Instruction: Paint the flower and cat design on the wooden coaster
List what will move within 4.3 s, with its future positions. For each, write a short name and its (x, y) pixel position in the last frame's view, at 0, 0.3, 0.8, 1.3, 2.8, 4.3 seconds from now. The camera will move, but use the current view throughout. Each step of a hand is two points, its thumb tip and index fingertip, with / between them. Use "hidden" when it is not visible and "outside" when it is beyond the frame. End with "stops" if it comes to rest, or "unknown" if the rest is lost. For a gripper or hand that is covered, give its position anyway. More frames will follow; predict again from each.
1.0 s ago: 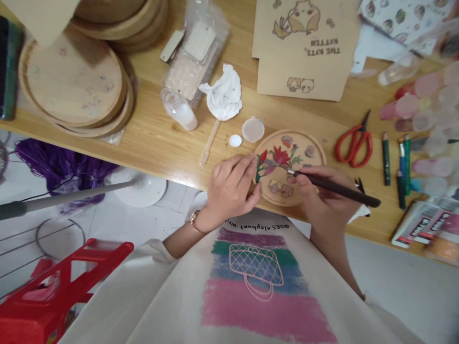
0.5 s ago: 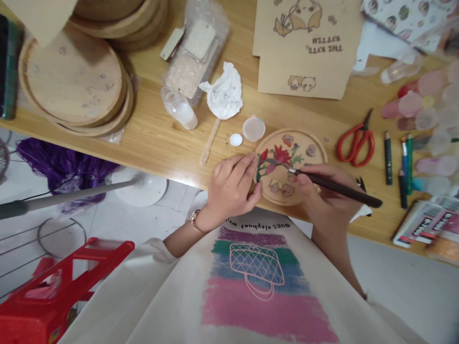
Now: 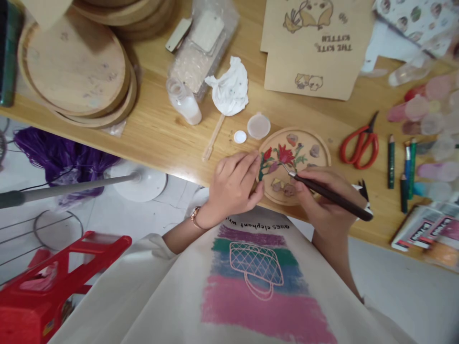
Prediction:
palette knife with dark wooden handle: (324, 191) (322, 193) (330, 184) stops
right hand: (294, 184)/(296, 174) (293, 184)/(295, 175) (300, 176)/(305, 168) (299, 174)/(304, 169) (302, 172)/(308, 167) (303, 174)/(308, 169)

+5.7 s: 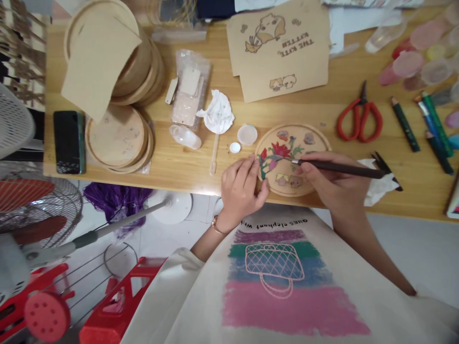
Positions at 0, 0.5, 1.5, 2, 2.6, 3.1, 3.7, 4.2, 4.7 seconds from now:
palette knife with dark wooden handle: (330, 166) (343, 163) (323, 152) (319, 109) (310, 102) (308, 102) (299, 96) (297, 97) (345, 101)
right hand: (299, 165)/(300, 159) (310, 163)/(311, 154) (292, 153)/(289, 149) (291, 130)/(289, 126) (283, 124)/(288, 118) (283, 125)/(286, 120) (282, 122)/(279, 118) (278, 116)/(280, 115) (317, 120)/(319, 115)

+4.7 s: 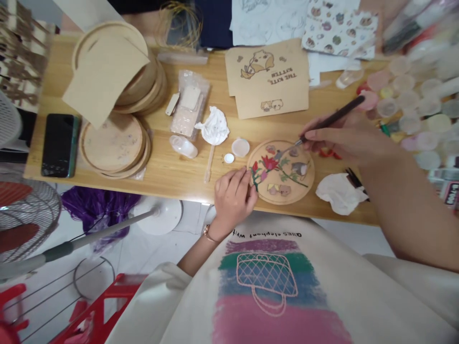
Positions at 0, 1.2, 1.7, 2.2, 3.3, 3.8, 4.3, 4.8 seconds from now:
palette knife with dark wooden handle: (321, 125) (376, 250) (404, 247) (371, 205) (313, 187) stops
left hand: (254, 187)/(255, 172) (331, 212)/(331, 199) (339, 209)/(336, 196) (252, 188)/(258, 178) (251, 187)/(257, 173) stops
right hand: (300, 139)/(302, 135) (357, 238)/(363, 231) (377, 227)/(383, 220) (330, 193)/(335, 184) (294, 182)/(289, 176) stops

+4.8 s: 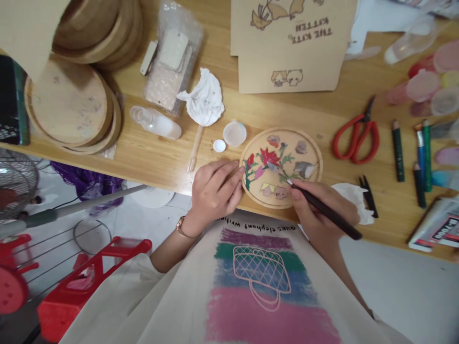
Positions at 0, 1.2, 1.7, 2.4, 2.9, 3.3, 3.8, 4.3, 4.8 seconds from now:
palette knife with dark wooden handle: (314, 201) (316, 201) (318, 200) (321, 202) (322, 200) (322, 200) (322, 205) (320, 205) (325, 207)
right hand: (291, 191)/(290, 184) (293, 190)/(292, 186) (295, 188)/(294, 183) (296, 190)/(295, 184) (299, 189)/(298, 183) (299, 189)/(297, 185) (297, 193)/(296, 189) (298, 193)/(298, 188) (301, 193)/(300, 188)

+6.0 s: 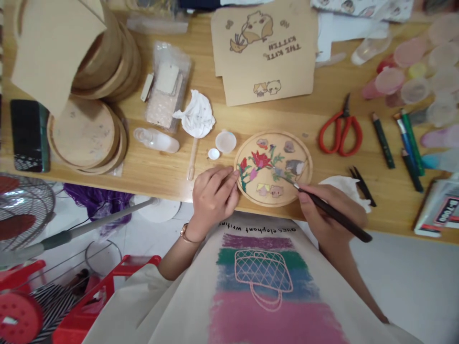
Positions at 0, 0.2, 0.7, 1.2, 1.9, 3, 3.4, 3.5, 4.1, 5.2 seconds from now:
palette knife with dark wooden handle: (323, 205) (327, 209) (330, 210) (350, 197) (358, 202) (350, 254) (353, 202) (315, 182) (310, 177) hidden
right hand: (300, 194)/(298, 189) (302, 197)/(301, 191) (305, 194)/(310, 190) (317, 183)/(325, 178) (326, 185)/(333, 182) (341, 240)/(338, 236) (302, 182)/(308, 168) (286, 174)/(290, 159) (285, 174)/(289, 160) unknown

